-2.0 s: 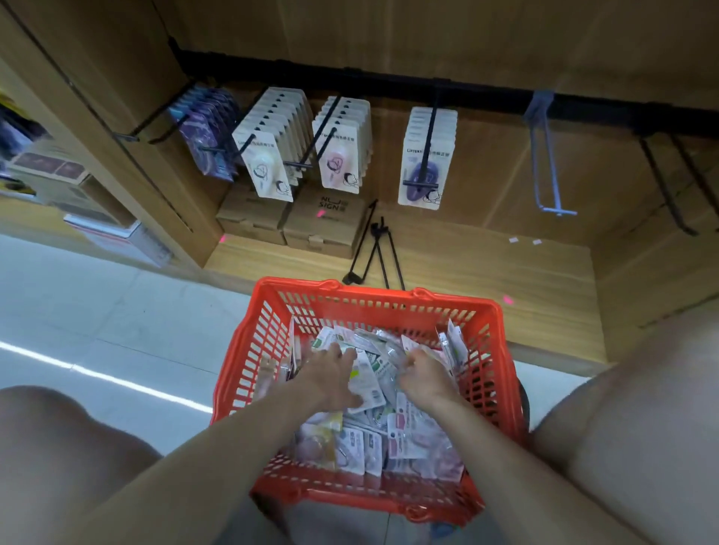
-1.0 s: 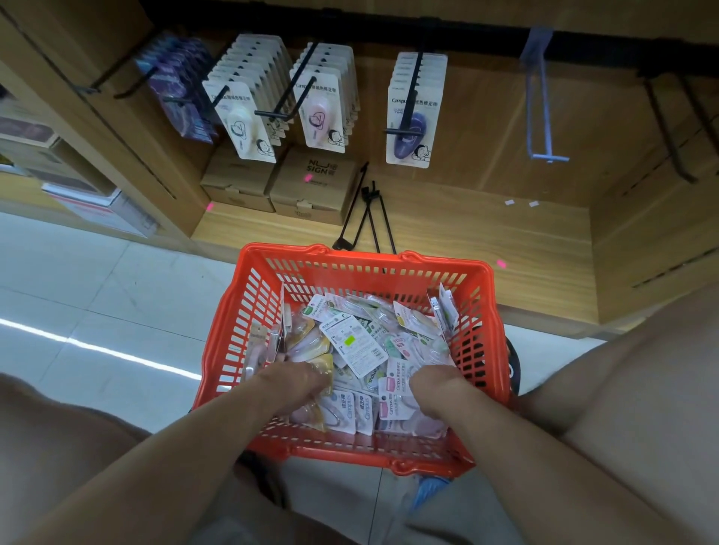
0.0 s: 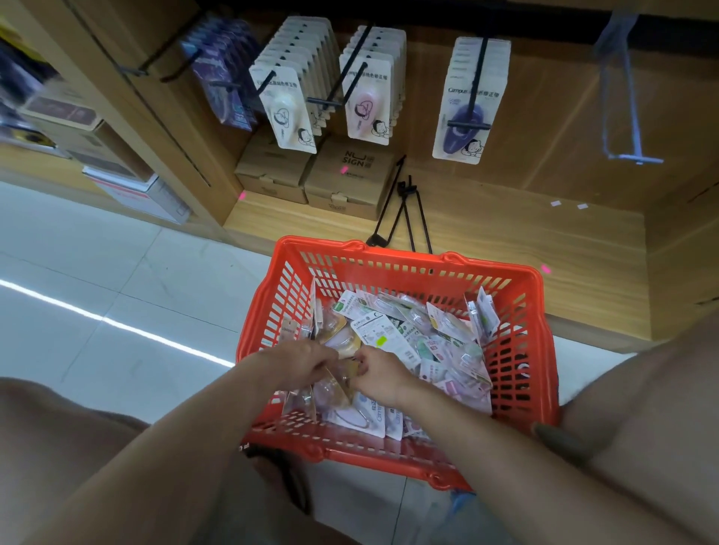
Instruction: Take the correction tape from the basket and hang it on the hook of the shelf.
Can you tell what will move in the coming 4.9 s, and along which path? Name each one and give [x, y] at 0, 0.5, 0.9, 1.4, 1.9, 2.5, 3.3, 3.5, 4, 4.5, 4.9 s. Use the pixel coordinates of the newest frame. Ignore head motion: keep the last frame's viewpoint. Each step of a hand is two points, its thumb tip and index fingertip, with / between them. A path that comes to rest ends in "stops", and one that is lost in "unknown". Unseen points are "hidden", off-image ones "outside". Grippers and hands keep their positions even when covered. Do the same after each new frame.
pink and yellow correction tape pack: [340, 338] [340, 338] [343, 340] [384, 353] [392, 364] [383, 356] [444, 256] [459, 231] [508, 233] [569, 239] [604, 236]
pink and yellow correction tape pack: [331, 385] [329, 386] [330, 385] [366, 408] [378, 411] [377, 408] [404, 295] [419, 280] [480, 264] [548, 230] [543, 230]
left hand: [323, 370]/[324, 371] [320, 383]/[342, 376] [319, 372]/[334, 361] [368, 390]/[364, 386] [391, 406]/[355, 368] [370, 388]/[338, 344] [404, 258]/[380, 244] [408, 249]/[393, 240] [479, 211]/[476, 205] [567, 240]/[560, 213] [552, 223]/[522, 204]
right hand: [351, 380]/[348, 365] [337, 354]/[352, 362] [362, 353]/[361, 365] [402, 373]/[395, 372] [419, 394]/[413, 385] [400, 363]/[396, 364] [458, 293]/[439, 274] [475, 256]/[459, 246] [538, 264]/[502, 237] [561, 267]/[543, 240] [584, 265]/[582, 239]

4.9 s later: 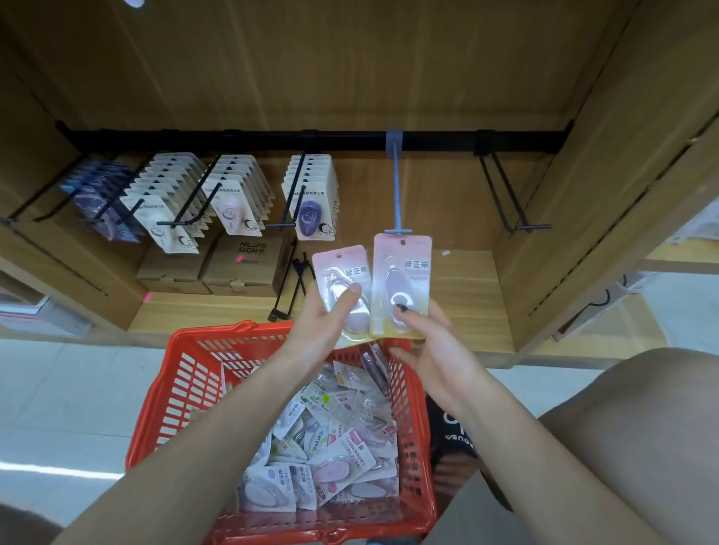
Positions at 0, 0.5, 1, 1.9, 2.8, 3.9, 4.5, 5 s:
pink and yellow correction tape pack: [401, 285] [395, 269] [399, 229] [393, 175] stops
pink and yellow correction tape pack: [343, 292] [333, 292] [349, 275] [366, 269] [416, 288] [406, 279] [394, 267] [392, 266]
pink and yellow correction tape pack: hidden hidden hidden [336, 244] [371, 269] [376, 257] [377, 228] [393, 207]
left hand: [359, 284]/[350, 270] [348, 283]/[332, 271] [362, 264]/[345, 257] [374, 256]/[353, 247] [358, 253]/[373, 250] [387, 252]/[392, 249] [372, 238]/[389, 237] [374, 203]/[385, 208]
right hand: [392, 310]/[392, 289] [391, 291]/[391, 278] [394, 254]/[401, 250] [387, 245]/[377, 248] [433, 293]/[429, 286] [418, 272]/[417, 270] [410, 257]/[406, 258] [407, 260]/[404, 263]

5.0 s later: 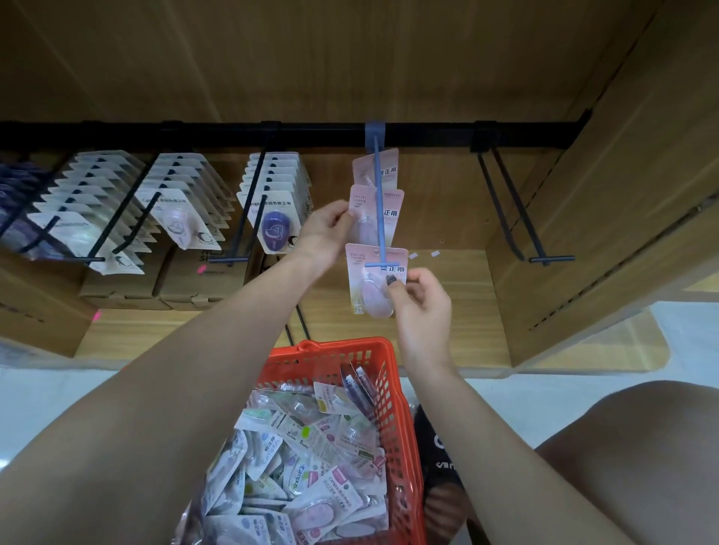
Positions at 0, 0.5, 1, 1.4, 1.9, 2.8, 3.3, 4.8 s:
pink and yellow correction tape pack: [376, 281] [379, 225] [379, 196] stops
pink and yellow correction tape pack: [375, 216] [372, 181] hidden hidden hidden hidden hidden hidden
pink and yellow correction tape pack: hidden hidden hidden hidden [206, 448] [205, 463] [195, 472] [200, 469]
left hand: [352, 212]/[366, 218] [349, 192]/[363, 197] [330, 244]/[337, 239] [218, 402]/[228, 394] [189, 489]/[166, 458] [202, 522]/[223, 492] [177, 516]/[196, 487] [184, 439]/[180, 451]
right hand: [393, 285]/[390, 289] [393, 224]/[390, 230] [390, 208]/[402, 211] [354, 336]/[359, 327] [246, 459]/[244, 433] [218, 469]/[209, 440] [219, 454]/[205, 453] [233, 476]/[212, 449]

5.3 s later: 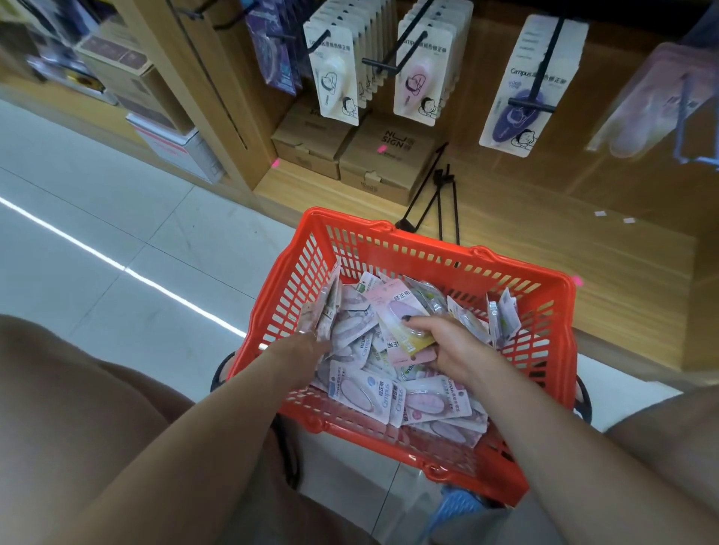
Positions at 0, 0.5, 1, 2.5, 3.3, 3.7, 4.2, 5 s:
pink and yellow correction tape pack: [401, 316] [404, 314] [421, 301] [530, 261] [550, 262] [635, 266] [674, 248] [668, 209]
pink and yellow correction tape pack: hidden hidden [344, 352] [411, 319] [479, 283] [508, 246] [517, 249] [520, 240]
pink and yellow correction tape pack: [409, 352] [411, 353] [425, 341] [492, 307] [478, 305] [470, 303] hidden hidden
white Campus correction tape pack: hidden hidden hidden [462, 279] [452, 254] [465, 225] [480, 217] [482, 209]
left hand: [312, 366]/[327, 343] [307, 369]/[327, 354] [345, 346]/[351, 330] [414, 276]/[419, 250] [512, 263]/[470, 230] [510, 228]/[487, 196] [525, 235]/[503, 196] [531, 226]/[502, 187]
right hand: [400, 323]/[397, 320] [404, 324]/[400, 322] [419, 311]/[414, 307] [513, 274]/[494, 264] [522, 276]/[507, 251] [588, 287]/[587, 265] [612, 276]/[616, 254] [611, 241]/[618, 233]

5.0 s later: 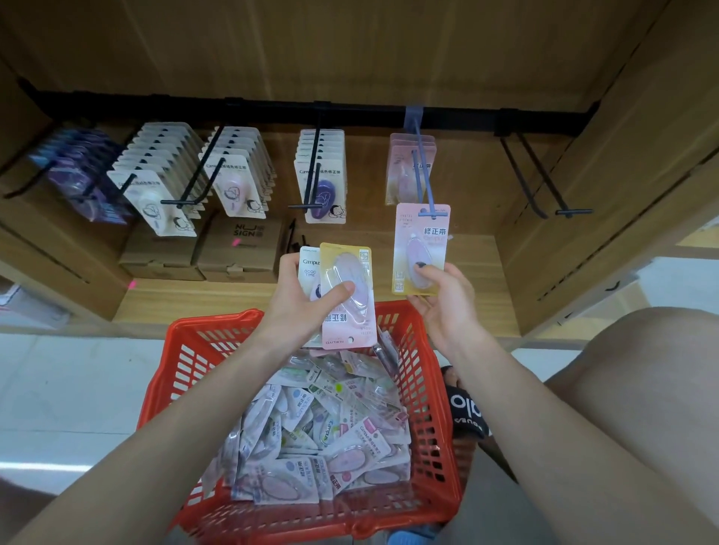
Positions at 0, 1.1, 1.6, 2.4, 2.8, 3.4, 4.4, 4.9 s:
pink and yellow correction tape pack: [420, 248] [409, 183] [409, 183] [409, 183] [409, 183] [409, 183] hidden hidden
pink and yellow correction tape pack: [347, 297] [347, 298] [373, 292] [387, 310] [383, 300] [417, 263] [406, 191] [407, 188]
white Campus correction tape pack: [310, 283] [309, 294] [321, 304] [331, 313] [328, 315] [327, 306] [329, 295] [328, 296]
left hand: [349, 284]/[320, 261] [350, 287]/[315, 269] [338, 282]/[311, 273] [352, 293]/[329, 281] [343, 292]/[320, 283] [329, 284]/[318, 276] [333, 274]/[324, 257] [331, 271]/[321, 260]
right hand: [414, 272]/[416, 265] [373, 266]/[369, 275] [377, 297]/[372, 289] [393, 294]/[403, 274] [381, 297]/[380, 291] [416, 274]/[419, 247] [400, 196]/[410, 210] [341, 310]/[342, 306]

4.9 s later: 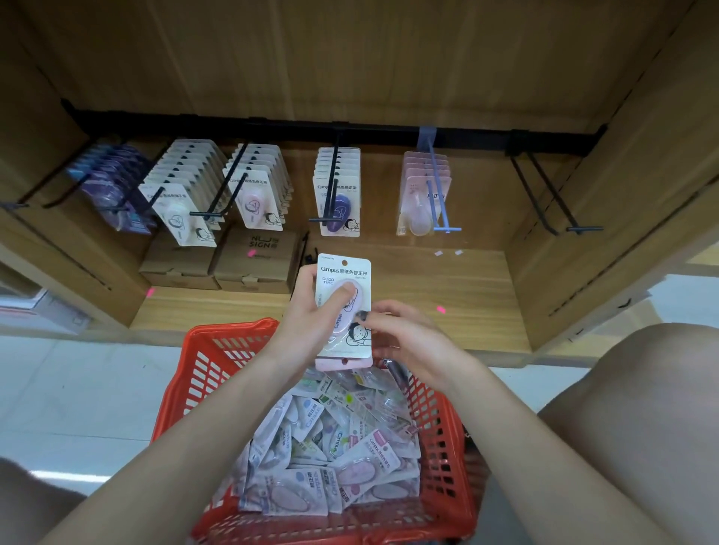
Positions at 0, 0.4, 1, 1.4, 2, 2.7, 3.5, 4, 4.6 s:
pink and yellow correction tape pack: [343, 363] [345, 366] [372, 312] [387, 295] [380, 320] [402, 287] [423, 261] [418, 265] [425, 267]
white Campus correction tape pack: [344, 306] [346, 308] [330, 301] [306, 302] [329, 323] [213, 276] [159, 255] [209, 264] [229, 259]
left hand: [347, 281]/[338, 271] [340, 278]/[340, 274] [316, 272]/[316, 281] [304, 276]/[304, 270] [329, 295]/[333, 290] [200, 253]/[196, 250] [140, 233]/[134, 231] [196, 243]/[193, 239] [218, 241]/[216, 237]
right hand: [357, 320]/[356, 316] [360, 325]/[359, 311] [367, 339]/[361, 301] [409, 318]/[399, 289] [385, 294]/[379, 288] [402, 289]/[404, 269] [423, 259]/[430, 241] [421, 264]/[427, 246] [426, 267]/[431, 249]

